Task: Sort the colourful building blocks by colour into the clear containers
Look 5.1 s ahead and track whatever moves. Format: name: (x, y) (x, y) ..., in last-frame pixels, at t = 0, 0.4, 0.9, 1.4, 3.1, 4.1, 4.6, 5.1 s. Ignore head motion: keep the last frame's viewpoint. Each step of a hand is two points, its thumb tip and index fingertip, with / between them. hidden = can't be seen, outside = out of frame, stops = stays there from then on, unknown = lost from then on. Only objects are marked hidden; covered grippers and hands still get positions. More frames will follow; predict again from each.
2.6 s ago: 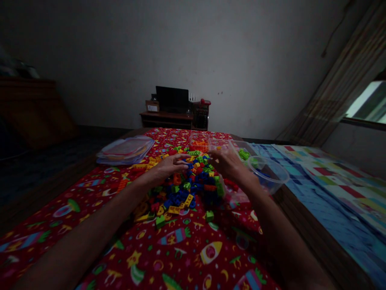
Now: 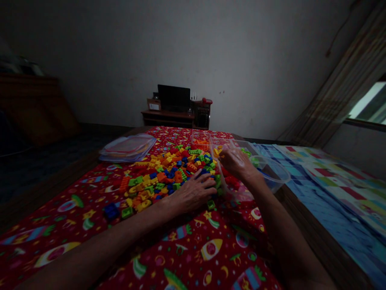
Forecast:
small green block: hidden hidden (205, 170) (213, 170) hidden hidden hidden hidden
left hand: (209, 196)/(215, 194) (190, 171)/(191, 170) (202, 184)/(200, 188) (212, 206)/(211, 207) (184, 165)/(188, 167) (177, 173)/(183, 175) (180, 172)/(179, 174) (193, 172)/(192, 170)
right hand: (223, 158)/(223, 163) (220, 165)/(217, 167) (209, 182)/(206, 182) (219, 171)/(211, 168) (196, 187)/(197, 183) (242, 149)/(242, 143) (217, 161)/(214, 157) (202, 172)/(198, 171)

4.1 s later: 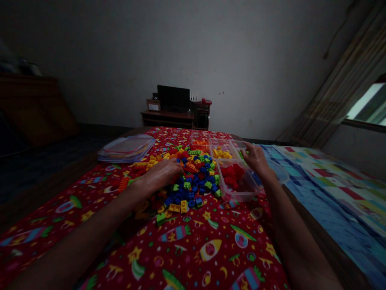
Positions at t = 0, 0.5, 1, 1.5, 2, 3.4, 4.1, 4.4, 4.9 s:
green block: hidden hidden (196, 171) (203, 162) (241, 151) hidden hidden hidden hidden
left hand: (177, 174)/(182, 176) (179, 172)/(178, 175) (192, 172)/(191, 171) (190, 164)/(191, 165) (188, 165)/(190, 167) (203, 246)/(205, 242) (203, 245)/(207, 245) (201, 245)/(207, 244) (201, 242)/(205, 245)
right hand: (242, 150)/(241, 143) (217, 162)/(213, 158) (202, 173)/(197, 172) (212, 164)/(214, 169) (247, 148)/(249, 144) (245, 138)/(245, 136) (193, 153)/(192, 150) (183, 172)/(182, 167) (196, 159)/(194, 161)

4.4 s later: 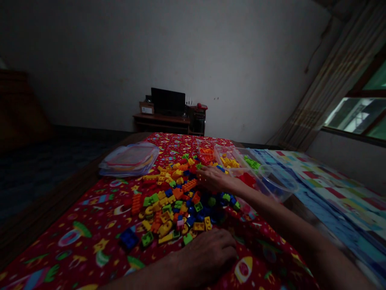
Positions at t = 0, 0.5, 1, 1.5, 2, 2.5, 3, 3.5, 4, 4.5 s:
small orange block: hidden hidden (200, 178) (208, 153) (202, 152) hidden hidden hidden hidden hidden
long orange block: (189, 186) (189, 186) (189, 186) (189, 186) (189, 186) (188, 189) (220, 153) (213, 137) hidden hidden
left hand: (232, 262)/(237, 261) (232, 259)/(237, 262) (232, 261)/(237, 260) (233, 262)/(237, 261) (232, 261)/(238, 261) (218, 235)/(220, 229) (212, 214)/(215, 202) (211, 215)/(214, 205) (181, 175)/(184, 171) (168, 177)/(168, 169)
right hand: (199, 183)/(196, 178) (213, 170)/(209, 172) (206, 181)/(206, 182) (210, 158)/(213, 163) (207, 155)/(205, 160) (193, 190)/(191, 191) (222, 151)/(222, 156) (214, 135)/(215, 137) (190, 167)/(185, 167) (187, 177)/(182, 170)

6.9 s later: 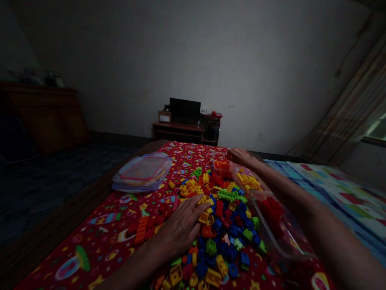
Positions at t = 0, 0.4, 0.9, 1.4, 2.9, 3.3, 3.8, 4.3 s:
yellow block: hidden hidden hidden hidden hidden (223, 199) (249, 186) hidden
left hand: (193, 223)/(211, 205) (196, 220)/(211, 204) (187, 212)/(189, 191) (151, 288)/(153, 227) unknown
right hand: (230, 156)/(229, 157) (270, 185)/(268, 182) (286, 188)/(273, 191) (246, 192)/(242, 201) (242, 191)/(237, 193) (231, 203)/(225, 198) (246, 185)/(248, 193) (260, 174)/(257, 172)

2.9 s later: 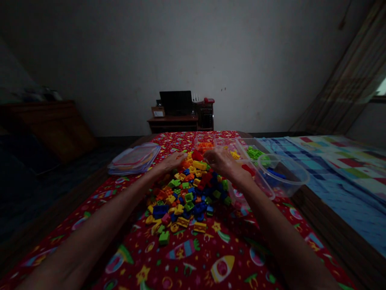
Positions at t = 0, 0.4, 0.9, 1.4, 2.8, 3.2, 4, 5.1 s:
yellow block: hidden (196, 170) (216, 156) hidden hidden hidden hidden hidden
long yellow block: hidden hidden hidden hidden hidden (184, 164) (213, 153) hidden
right hand: (208, 161)/(206, 163) (201, 172)/(199, 170) (213, 155)/(217, 163) (229, 145)/(230, 145) (233, 150)/(231, 149) (213, 157)/(213, 162) (216, 155)/(221, 161) (191, 173)/(188, 164)

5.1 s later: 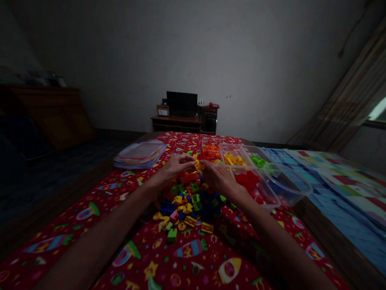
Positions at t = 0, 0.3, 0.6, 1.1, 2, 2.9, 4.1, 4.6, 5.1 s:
yellow studded block: (197, 164) (198, 167) (202, 165) (237, 153) hidden hidden hidden hidden hidden
rectangular yellow block: hidden hidden hidden hidden hidden (198, 169) (204, 166) (227, 154) (233, 153)
left hand: (196, 163)/(195, 163) (198, 166)/(194, 167) (190, 159)/(189, 165) (174, 167)/(176, 163) (184, 165)/(185, 163) (200, 175)/(204, 164) (199, 159)/(198, 163) (196, 173)/(200, 171) (194, 193)/(202, 190)
right hand: (201, 173)/(198, 164) (201, 175)/(200, 168) (206, 169)/(208, 172) (237, 152)/(233, 148) (222, 159)/(219, 160) (207, 172)/(203, 170) (204, 173)/(197, 166) (229, 158)/(230, 164) (245, 148)/(242, 144)

